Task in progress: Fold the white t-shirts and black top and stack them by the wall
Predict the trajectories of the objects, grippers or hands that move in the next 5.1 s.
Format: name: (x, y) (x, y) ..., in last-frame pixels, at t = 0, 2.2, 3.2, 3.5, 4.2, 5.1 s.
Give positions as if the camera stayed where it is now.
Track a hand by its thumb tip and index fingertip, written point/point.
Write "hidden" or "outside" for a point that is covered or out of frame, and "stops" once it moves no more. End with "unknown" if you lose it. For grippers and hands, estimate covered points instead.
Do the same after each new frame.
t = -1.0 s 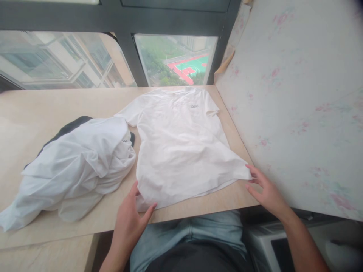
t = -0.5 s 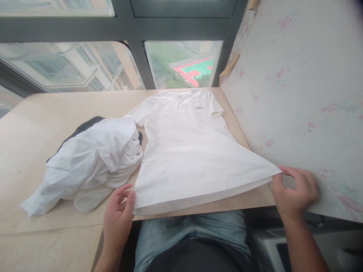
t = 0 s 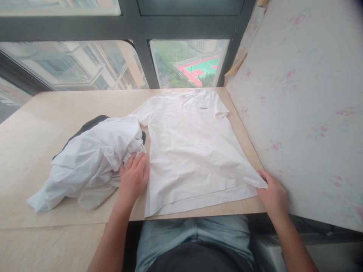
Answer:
white t-shirt with small chest logo: (194, 151) hidden hidden (189, 140) (190, 159) (188, 154)

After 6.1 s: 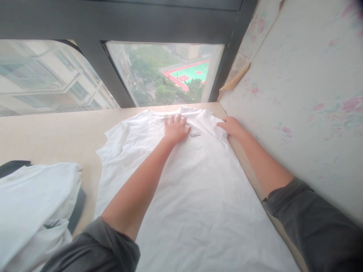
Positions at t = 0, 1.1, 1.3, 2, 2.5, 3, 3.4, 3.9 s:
white t-shirt with small chest logo: (187, 189) (191, 185) (191, 184) (186, 195) (170, 202) (159, 207) (156, 203) (167, 203)
left hand: (191, 127)/(186, 119) (200, 109)/(201, 113) (207, 110)/(203, 114) (162, 133)/(163, 128) (107, 153)/(105, 153) (98, 166)/(100, 167) (95, 169)/(98, 169) (105, 186)/(112, 168)
right hand: (218, 126)/(219, 128) (222, 139)/(212, 134) (224, 141)/(215, 133) (224, 144)/(217, 139) (155, 143)/(150, 140) (103, 140)/(100, 137) (102, 138)/(97, 140) (148, 132)/(142, 128)

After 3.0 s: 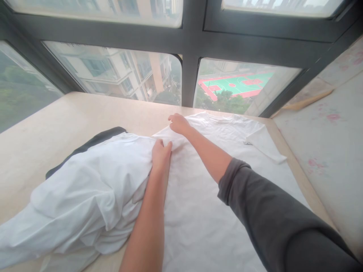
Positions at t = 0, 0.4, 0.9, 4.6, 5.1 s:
white t-shirt with small chest logo: (207, 193) (207, 188) (219, 190) (232, 199) (237, 200)
left hand: (169, 143)/(168, 144) (169, 145)/(169, 145) (175, 159)/(180, 147) unknown
right hand: (173, 125)/(169, 122) (172, 123)/(168, 123) (208, 127)/(202, 123) (264, 135)/(267, 136) (266, 135)/(267, 135)

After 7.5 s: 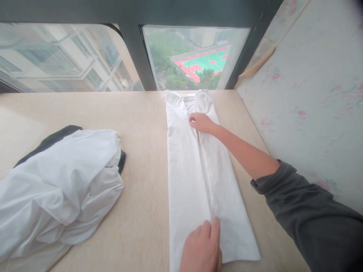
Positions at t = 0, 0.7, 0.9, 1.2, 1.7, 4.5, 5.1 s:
white t-shirt with small chest logo: (204, 172) (203, 168) (199, 166) (198, 164) (200, 165) (199, 162) (198, 165)
left hand: (205, 248)/(216, 221) (204, 217)/(201, 193) (205, 217)/(200, 193) (204, 216)/(199, 194) (205, 215)/(199, 194) (210, 219)/(198, 196) (205, 213)/(199, 192)
right hand: (193, 124)/(190, 123) (179, 110)/(180, 105) (178, 98)/(180, 99) (180, 96)/(180, 93) (200, 96)/(197, 93) (194, 93)/(191, 91) (202, 99)/(205, 92)

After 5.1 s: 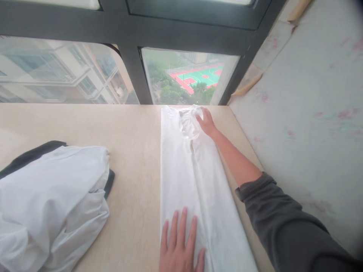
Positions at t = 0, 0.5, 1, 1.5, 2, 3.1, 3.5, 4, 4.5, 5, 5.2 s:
white t-shirt with small chest logo: (196, 185) (204, 202) (202, 203) (205, 228) outside (198, 196) (199, 195) (217, 269) (198, 198) (201, 201) (198, 195)
left hand: (205, 244)/(198, 218) (200, 245)/(198, 220) outside outside outside outside/(181, 258) (158, 248)/(173, 236) outside (163, 166)/(161, 167) (185, 183)/(182, 166) (190, 192)/(189, 175)
right hand: (199, 115)/(202, 108) (214, 227)/(207, 203) outside outside outside (249, 249)/(235, 239) (246, 222)/(230, 219) outside (222, 158)/(219, 149) (215, 175)/(209, 162) (193, 195)/(189, 178)

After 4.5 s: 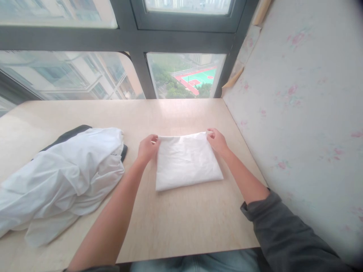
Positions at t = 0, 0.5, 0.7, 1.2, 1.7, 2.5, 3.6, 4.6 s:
white t-shirt with small chest logo: (186, 160) (186, 158) (186, 158) (195, 149) (213, 123) stops
crumpled white t-shirt: (69, 175) (69, 175) (69, 175) (69, 175) (69, 175) (69, 175) (69, 175) (56, 182)
left hand: (161, 140)/(160, 142) (178, 152)/(176, 141) (182, 161)/(182, 150) (159, 161)/(161, 155) (166, 164)/(168, 159) (175, 172)/(178, 166) unknown
right hand: (209, 136)/(207, 131) (201, 146)/(197, 138) (184, 162)/(182, 151) (198, 147)/(196, 139) (218, 123)/(213, 117) (194, 152)/(188, 146) (193, 161)/(188, 153) (190, 176)/(183, 170)

